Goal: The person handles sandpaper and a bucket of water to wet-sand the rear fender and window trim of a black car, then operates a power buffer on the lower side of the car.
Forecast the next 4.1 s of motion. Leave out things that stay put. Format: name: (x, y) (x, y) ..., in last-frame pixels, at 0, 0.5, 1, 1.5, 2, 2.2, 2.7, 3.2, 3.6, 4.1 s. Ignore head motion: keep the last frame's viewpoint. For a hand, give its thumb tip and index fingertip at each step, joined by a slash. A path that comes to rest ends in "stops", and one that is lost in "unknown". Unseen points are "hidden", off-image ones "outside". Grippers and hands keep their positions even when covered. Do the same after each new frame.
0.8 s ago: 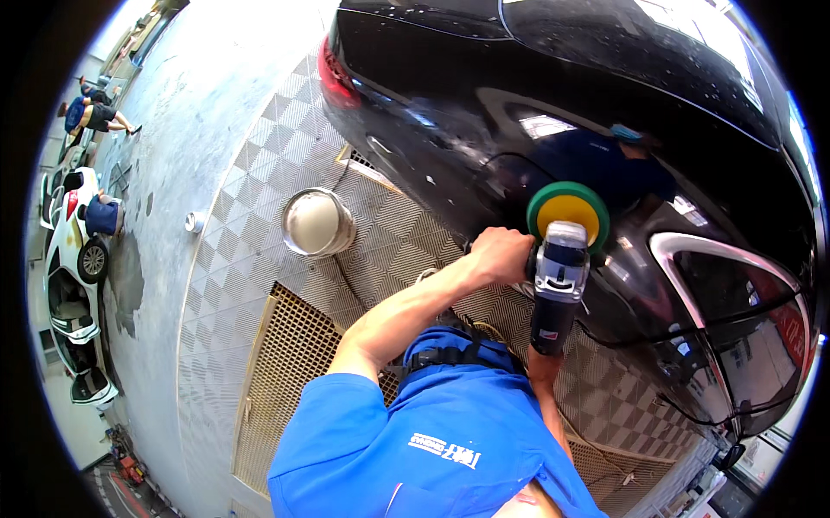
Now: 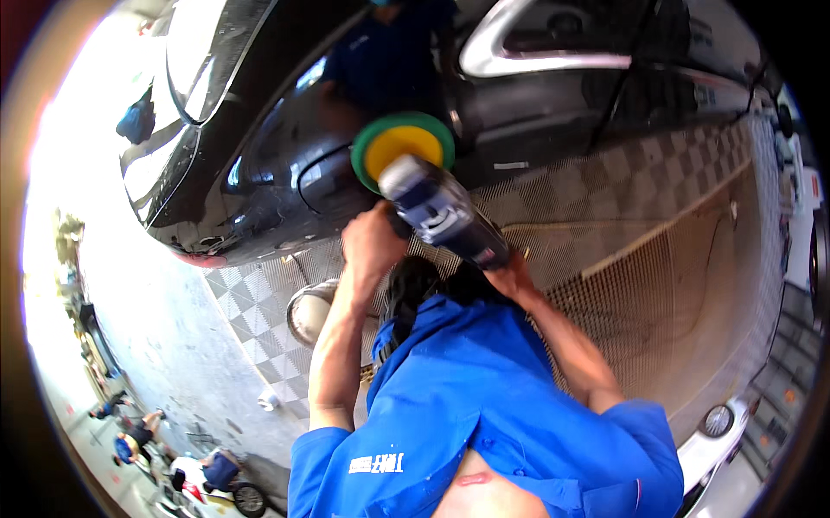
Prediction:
power buffer with green and yellow pad: (432, 203) (400, 209) (358, 216) (438, 200) (352, 229) (397, 214) (357, 222) (362, 281) (409, 304) (473, 309)
left hand: (396, 232)/(388, 213) (373, 227)/(366, 213) (338, 235)/(334, 227) (404, 216)/(398, 204) (326, 246)/(323, 236) (363, 238)/(357, 223) (331, 243)/(323, 231) (341, 306)/(337, 301) (382, 317)/(373, 312) (454, 321)/(455, 313)
right hand: (479, 264)/(480, 245) (443, 267)/(450, 250) (427, 270)/(434, 250) (466, 268)/(471, 248) (423, 267)/(431, 247) (446, 271)/(454, 249) (424, 261)/(430, 241) (431, 324)/(442, 310) (457, 359)/(468, 348) (470, 344)/(464, 350)

